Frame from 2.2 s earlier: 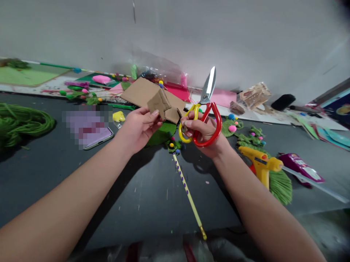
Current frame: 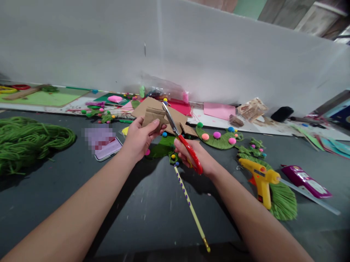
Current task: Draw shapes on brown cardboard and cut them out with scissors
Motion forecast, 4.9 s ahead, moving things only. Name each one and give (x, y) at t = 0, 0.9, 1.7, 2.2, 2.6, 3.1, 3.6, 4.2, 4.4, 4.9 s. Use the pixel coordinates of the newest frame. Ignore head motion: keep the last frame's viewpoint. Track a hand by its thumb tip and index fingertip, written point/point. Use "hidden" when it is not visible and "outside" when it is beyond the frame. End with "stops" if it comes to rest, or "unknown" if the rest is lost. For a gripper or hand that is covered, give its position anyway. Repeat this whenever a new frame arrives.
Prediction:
red and yellow handled scissors: (181, 138) (183, 137) (196, 127) (196, 132) (193, 132) (198, 129) (182, 134) (177, 143) stops
small brown cardboard piece with drawn star: (154, 119) (156, 120) (178, 132) (180, 136) (177, 137) (181, 133) (156, 118) (143, 107) (147, 108) (146, 109)
left hand: (163, 121)/(157, 116) (164, 122)/(159, 117) (178, 136)/(175, 133) unknown
right hand: (175, 142)/(180, 154) (172, 141)/(188, 153) (183, 133)/(190, 143) (182, 135)/(190, 145) (180, 137)/(189, 148) (183, 133)/(186, 145) (173, 140)/(183, 150) (169, 151)/(181, 156) stops

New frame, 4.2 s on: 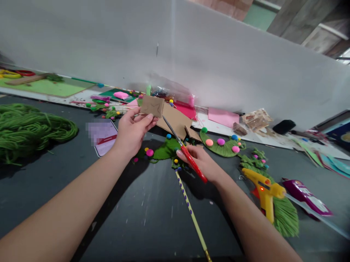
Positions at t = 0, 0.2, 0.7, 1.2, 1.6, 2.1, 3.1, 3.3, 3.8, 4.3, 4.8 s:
small brown cardboard piece with drawn star: (152, 107) (156, 108) (155, 109) (156, 109) (155, 109) (155, 109) (155, 108) (157, 108) (161, 108) (159, 108) (159, 109)
left hand: (155, 117)/(150, 108) (158, 118)/(152, 108) (158, 118)/(154, 109) (158, 120)/(153, 111) (157, 119)/(152, 111) (157, 119)/(152, 112) (157, 119)/(152, 110) (159, 119)/(153, 109) stops
right hand: (175, 154)/(186, 160) (175, 154)/(187, 161) (175, 154)/(187, 162) (175, 153)/(187, 161) (175, 154)/(187, 161) (175, 154)/(186, 162) (174, 155)/(188, 163) (175, 156)/(190, 163) stops

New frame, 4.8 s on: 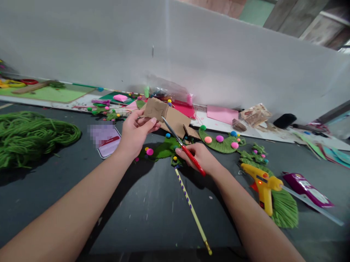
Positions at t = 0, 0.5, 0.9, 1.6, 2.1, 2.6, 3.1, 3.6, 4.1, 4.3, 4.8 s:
red and yellow handled scissors: (183, 146) (197, 138) (189, 143) (187, 149) stops
small brown cardboard piece with drawn star: (156, 110) (154, 112) (152, 112) (156, 110) (163, 115) (163, 115) (162, 114) (162, 114) (164, 114) stops
left hand: (159, 120)/(153, 112) (152, 119)/(146, 103) (152, 119)/(147, 111) (150, 115)/(145, 107) (155, 117)/(150, 109) (156, 118)/(151, 108) (154, 116)/(149, 106) (152, 116)/(148, 107) (154, 117)/(150, 108) (155, 117)/(151, 108) (157, 118)/(153, 110)
right hand: (175, 154)/(191, 161) (184, 141)/(193, 157) (182, 151)/(191, 159) (179, 157)/(196, 163) (178, 158)/(194, 163) (177, 158)/(194, 164) (177, 157)/(194, 164) (176, 158)/(193, 164) (176, 157)/(193, 164) stops

